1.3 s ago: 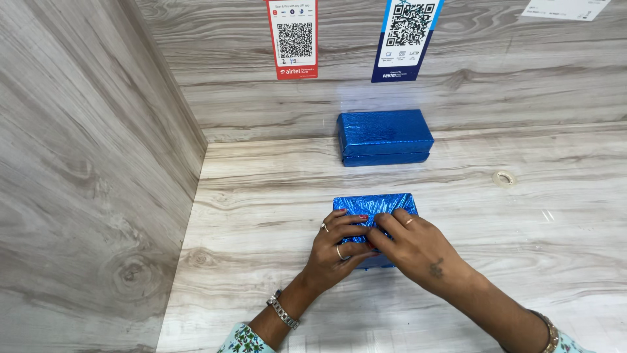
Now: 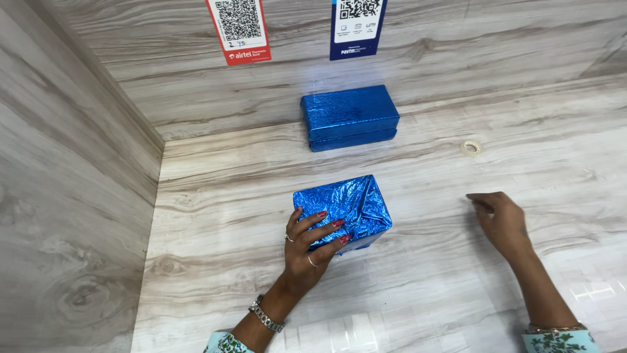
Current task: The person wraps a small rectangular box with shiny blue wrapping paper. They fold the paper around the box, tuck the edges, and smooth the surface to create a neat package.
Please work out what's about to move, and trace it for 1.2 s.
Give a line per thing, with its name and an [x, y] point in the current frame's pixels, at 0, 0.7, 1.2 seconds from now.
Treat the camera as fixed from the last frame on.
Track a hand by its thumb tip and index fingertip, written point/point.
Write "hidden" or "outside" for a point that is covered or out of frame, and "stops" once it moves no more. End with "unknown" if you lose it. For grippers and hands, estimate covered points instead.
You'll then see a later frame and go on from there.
right hand: [478, 208]/[472, 196] [495, 212]/[494, 201] [502, 209]/[489, 195]

